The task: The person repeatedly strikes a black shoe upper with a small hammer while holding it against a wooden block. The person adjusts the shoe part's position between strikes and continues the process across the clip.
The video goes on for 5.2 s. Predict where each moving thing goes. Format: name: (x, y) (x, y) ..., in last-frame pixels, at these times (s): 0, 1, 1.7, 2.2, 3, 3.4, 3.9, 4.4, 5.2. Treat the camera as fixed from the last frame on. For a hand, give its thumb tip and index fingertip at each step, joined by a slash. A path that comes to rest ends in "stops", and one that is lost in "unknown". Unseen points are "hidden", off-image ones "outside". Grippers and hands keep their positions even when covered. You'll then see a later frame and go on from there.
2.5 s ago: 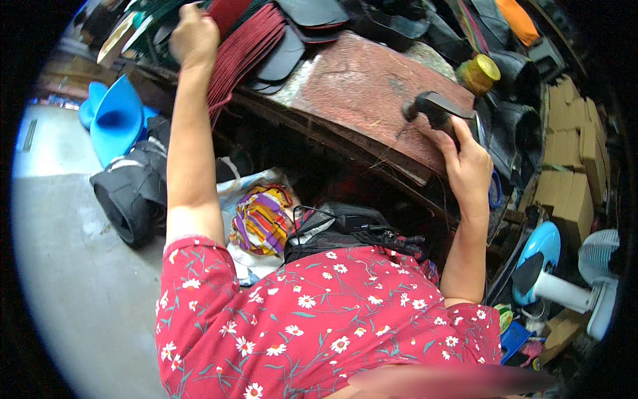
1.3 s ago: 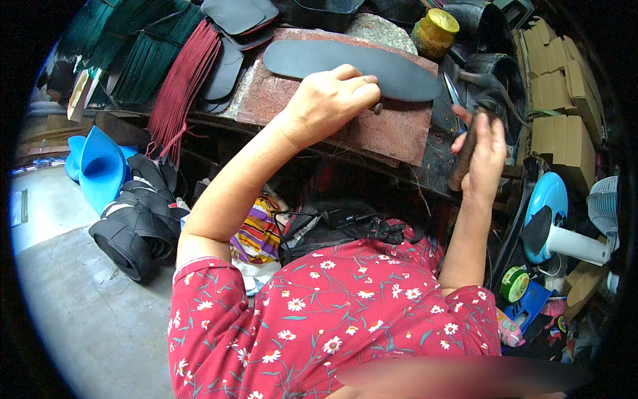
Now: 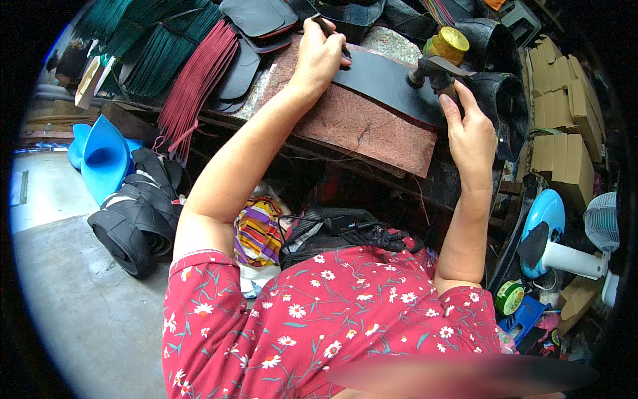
small hammer with wrapped head: (441, 78) (488, 41) (437, 68) (447, 70) (456, 75) (452, 66) (488, 79) (527, 89) (452, 76)
metal hole punch: (332, 36) (353, 32) (355, 35) (367, 34) (362, 36) (402, 50) (405, 53) (400, 51) (351, 34)
black shoe upper: (381, 82) (395, 91) (388, 86) (395, 88) (399, 92) (401, 90) (403, 94) (400, 94) (391, 90)
left hand: (341, 35)/(331, 28) (365, 35)/(356, 29) (365, 35)/(362, 35) (373, 38)/(368, 34) (372, 33)/(372, 35) (399, 54)/(392, 44) (408, 60)/(403, 52) (410, 60)/(402, 52) (366, 39)/(360, 35)
right hand: (444, 95)/(455, 84) (482, 66)/(486, 44) (439, 81)/(450, 71) (445, 86)/(456, 72) (455, 88)/(465, 78) (451, 86)/(461, 74) (474, 103)/(488, 83) (503, 108)/(512, 92) (456, 90)/(465, 83)

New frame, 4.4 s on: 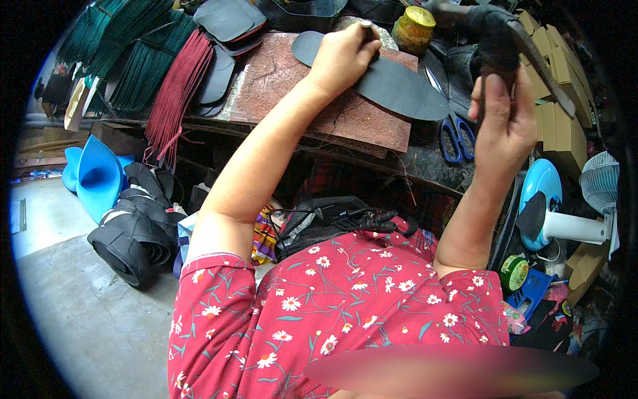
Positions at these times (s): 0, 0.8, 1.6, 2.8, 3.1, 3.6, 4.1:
small hammer with wrapped head: (497, 52) (425, 53) (471, 35) (495, 50) (440, 56) (443, 47) (424, 57)
metal hole punch: (370, 36) (320, 27) (335, 26) (352, 29) (345, 30) (383, 36) (326, 26)
left hand: (381, 44)/(372, 37) (335, 29)/(330, 27) (348, 30)/(341, 28) (366, 38)/(358, 28) (358, 30)/(352, 29) (385, 47)/(378, 37) (339, 29)/(335, 28)
right hand: (474, 73)/(484, 58) (429, 66)/(439, 59) (463, 62)/(470, 45) (483, 68)/(490, 51) (439, 74)/(452, 67) (441, 66)/(456, 55) (424, 69)/(435, 62)

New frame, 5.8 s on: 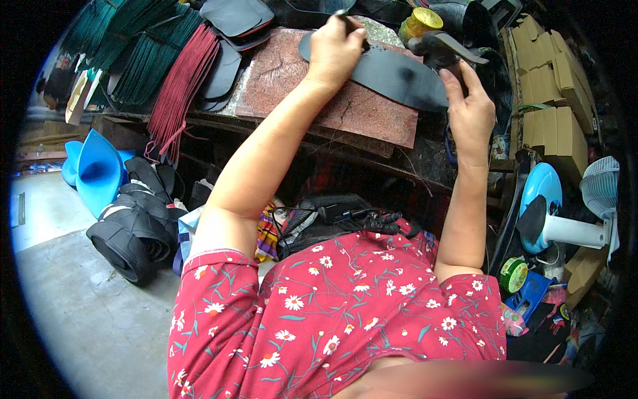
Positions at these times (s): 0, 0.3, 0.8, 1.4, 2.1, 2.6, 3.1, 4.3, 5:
small hammer with wrapped head: (443, 55) (501, 58) (429, 59) (455, 32) (437, 52) (436, 46) (440, 46) (434, 56) (426, 33)
metal hole punch: (352, 28) (372, 30) (328, 18) (366, 31) (342, 25) (368, 31) (338, 25) (327, 21) (371, 29)
left hand: (368, 33)/(364, 29) (380, 40)/(371, 29) (343, 20)/(339, 20) (365, 37)/(361, 27) (355, 27)/(349, 25) (374, 38)/(366, 29) (351, 29)/(347, 27) (342, 20)/(340, 21) (372, 39)/(364, 30)
right hand: (443, 68)/(454, 63) (478, 75)/(491, 60) (429, 70)/(441, 61) (448, 53)/(458, 38) (436, 67)/(451, 58) (433, 59)/(441, 52) (441, 61)/(451, 55) (434, 71)/(446, 62) (431, 52)/(445, 38)

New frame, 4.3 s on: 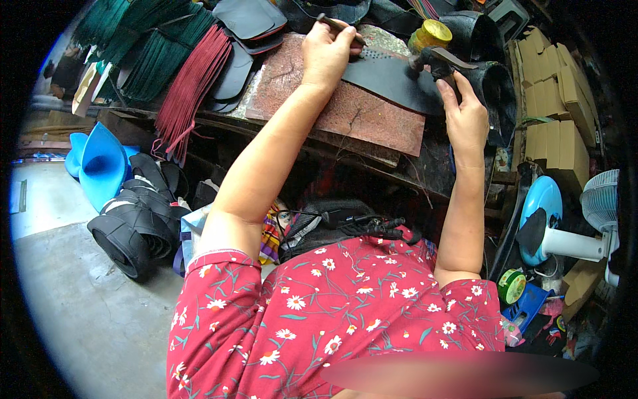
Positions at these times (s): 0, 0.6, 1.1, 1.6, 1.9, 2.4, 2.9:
small hammer with wrapped head: (442, 68) (436, 46) (402, 101) (387, 103) (388, 98) (387, 95) (475, 86)
metal hole punch: (339, 29) (382, 39) (354, 17) outside (239, 18) (170, 57) hidden
black shoe upper: (385, 79) (385, 76) (380, 73) (360, 12) outside (237, 16) (237, 16)
left hand: (354, 29)/(352, 29) (382, 49)/(375, 39) (351, 48)/(344, 34) (329, 19)/(301, 11) (236, 6)/(210, 9) (177, 72)/(168, 70) (318, 56)/(325, 49)
right hand: (442, 83)/(453, 74) (440, 65)/(453, 52) (405, 116)/(411, 95) (402, 116)/(393, 85) (402, 112)/(393, 80) (400, 109)/(392, 78) (470, 100)/(467, 96)

